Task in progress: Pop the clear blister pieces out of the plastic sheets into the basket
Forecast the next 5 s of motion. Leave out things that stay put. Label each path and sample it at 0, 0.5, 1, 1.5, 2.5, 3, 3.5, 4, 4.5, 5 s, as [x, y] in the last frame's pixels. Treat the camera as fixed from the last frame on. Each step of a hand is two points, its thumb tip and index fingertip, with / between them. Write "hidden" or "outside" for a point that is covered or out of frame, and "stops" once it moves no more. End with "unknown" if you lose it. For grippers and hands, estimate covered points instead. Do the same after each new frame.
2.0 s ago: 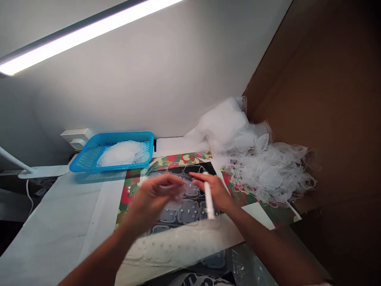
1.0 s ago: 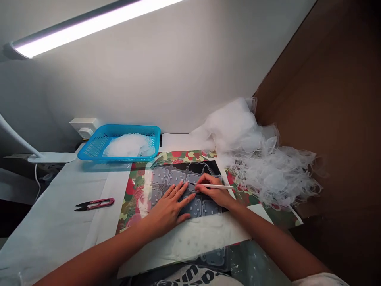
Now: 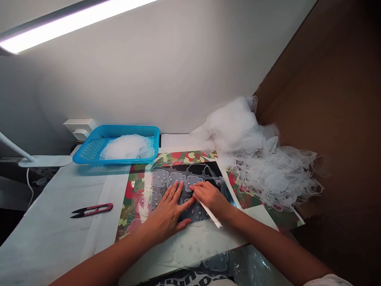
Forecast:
white pen-style craft knife: [208, 211] [217, 191] [213, 196] [214, 204] [225, 169] [214, 168] [234, 177] [233, 189] [233, 191] [231, 188]
clear blister piece: [193, 183] [193, 183] [193, 183] [193, 183] [192, 185] [191, 182] [184, 185] stops
left hand: [190, 219]/[196, 197] [190, 219]/[193, 196] [189, 218]/[193, 197] [188, 217]/[193, 197] [202, 180]/[193, 179] [196, 178]/[191, 180] [194, 184]/[185, 170] [193, 184]/[185, 172] [191, 182]/[184, 169] [193, 187]/[187, 167]
right hand: [196, 195]/[193, 196] [201, 194]/[207, 198] [196, 195]/[200, 198] [196, 197]/[195, 200] [205, 172]/[210, 177] [203, 169]/[209, 173] [210, 174]/[211, 178] [207, 185]/[209, 191] stops

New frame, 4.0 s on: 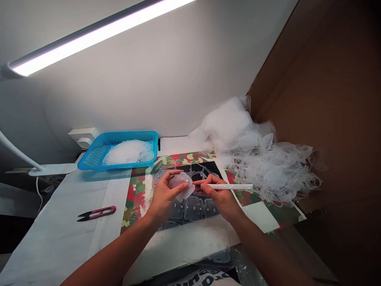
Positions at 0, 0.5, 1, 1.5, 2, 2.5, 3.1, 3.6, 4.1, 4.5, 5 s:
white pen-style craft knife: [228, 187] [228, 188] [226, 186] [207, 185] [195, 189] [205, 182] [206, 169] [198, 167] [212, 188] [227, 170] [201, 168]
clear plastic blister sheet: [190, 213] [190, 213] [190, 213] [190, 213] [190, 213] [187, 212] [185, 213] [186, 212] [187, 210] [199, 203] [194, 207]
clear blister piece: [182, 186] [182, 185] [182, 186] [131, 152] hidden hidden hidden hidden hidden hidden hidden
clear blister piece: [175, 181] [175, 181] [175, 181] [175, 181] [175, 181] [183, 175] [175, 188] [176, 186] [129, 148] hidden hidden
left hand: [189, 184]/[182, 173] [187, 182]/[181, 170] [190, 186]/[183, 168] [149, 158]/[146, 151] [176, 214]/[178, 193] [175, 214]/[178, 195] [184, 181]/[179, 181] [179, 181]/[177, 184] [140, 144]/[135, 140] [186, 217]/[191, 195] [183, 224]/[192, 202]
right hand: [203, 184]/[205, 190] [204, 184]/[206, 191] [203, 183]/[205, 189] [190, 186]/[194, 190] [180, 191]/[184, 194] [195, 173]/[192, 174] [187, 176]/[193, 180] [186, 170]/[192, 174] [206, 176]/[207, 178] [223, 164]/[225, 165] [185, 172]/[189, 175]

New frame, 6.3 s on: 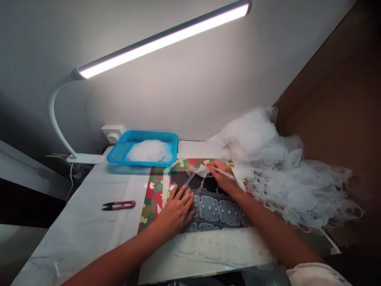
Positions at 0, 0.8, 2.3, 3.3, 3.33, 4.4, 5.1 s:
white pen-style craft knife: [222, 172] [228, 174] [212, 153] [198, 192] [199, 193] [212, 166] [203, 163]
clear plastic blister sheet: [206, 212] [209, 214] [212, 201] [207, 202] stops
clear blister piece: [202, 171] [198, 189] hidden hidden hidden hidden hidden
left hand: [193, 210]/[195, 197] [202, 187]/[198, 189] [181, 192]/[184, 184] [183, 208]/[184, 196] [182, 209]/[184, 196] [191, 180]/[189, 178] [187, 178]/[183, 183]
right hand: [210, 168]/[208, 171] [208, 181]/[213, 184] [197, 152]/[202, 155] [185, 193]/[189, 197] [185, 193]/[189, 197] [193, 172]/[199, 175] [192, 168]/[199, 170]

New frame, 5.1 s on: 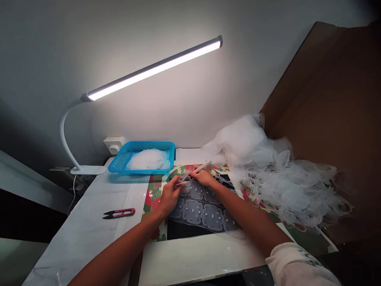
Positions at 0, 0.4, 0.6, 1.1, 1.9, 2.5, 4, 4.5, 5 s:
white pen-style craft knife: [199, 168] [214, 170] [218, 182] [216, 192] [210, 198] [242, 171] [226, 179] [225, 181] [227, 183]
clear blister piece: [197, 190] [197, 190] [197, 190] [197, 190] [197, 190] [216, 172] [197, 191] [196, 189] [194, 189]
left hand: [184, 183]/[180, 188] [181, 180]/[180, 179] [181, 180]/[182, 178] [189, 190]/[186, 187] [189, 216]/[193, 201] [188, 219]/[193, 204] [195, 185]/[196, 189] [187, 177]/[195, 189] [186, 174]/[191, 179]
right hand: [189, 174]/[195, 175] [198, 173]/[202, 177] [200, 185]/[204, 189] [201, 194]/[205, 197] [198, 199]/[201, 202] [222, 169]/[226, 175] [208, 184]/[214, 188] [208, 183]/[214, 187] [210, 185]/[214, 190]

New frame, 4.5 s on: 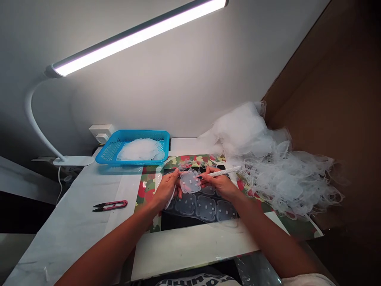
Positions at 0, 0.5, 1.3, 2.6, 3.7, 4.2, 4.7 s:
white pen-style craft knife: [221, 172] [223, 175] [226, 192] [235, 170] [253, 167] [250, 226] [250, 207]
clear plastic blister sheet: [199, 199] [199, 197] [199, 197] [200, 203] [199, 195] [203, 189] [203, 189]
clear blister piece: [208, 189] [208, 189] [208, 189] [208, 193] [205, 189] [197, 180] [203, 185]
left hand: [181, 169]/[189, 181] [180, 166]/[185, 171] [201, 217]/[206, 198] [208, 188]/[205, 186] [202, 180]/[199, 183] [192, 172]/[189, 178] [199, 179]/[201, 180]
right hand: [203, 175]/[209, 178] [205, 177]/[209, 181] [210, 193]/[208, 196] [214, 178]/[220, 180] [231, 169]/[235, 174] [224, 224]/[229, 230] [227, 199]/[230, 205]

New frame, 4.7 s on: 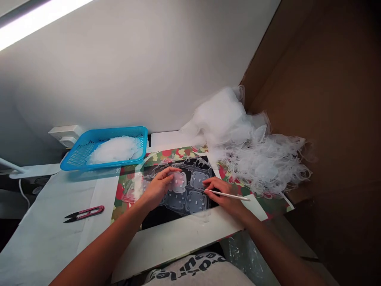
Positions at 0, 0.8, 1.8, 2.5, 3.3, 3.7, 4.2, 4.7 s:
white pen-style craft knife: [227, 195] [216, 192] [229, 200] [214, 178] [235, 174] [232, 190] [228, 189] [233, 184]
clear blister piece: [199, 180] [199, 180] [197, 181] [196, 191] [195, 181] [193, 181] [191, 194] [189, 190]
left hand: [177, 175]/[180, 175] [188, 206]/[196, 196] [199, 173]/[198, 189] [199, 188]/[196, 193] [195, 176]/[190, 183] [196, 176]/[190, 178] [199, 204]/[199, 196] [199, 196]/[197, 199]
right hand: [207, 191]/[210, 196] [200, 189]/[202, 194] [206, 190]/[208, 196] [200, 185]/[203, 189] [210, 174]/[214, 179] [208, 187]/[212, 193] [209, 180]/[209, 185] [211, 190]/[217, 194]

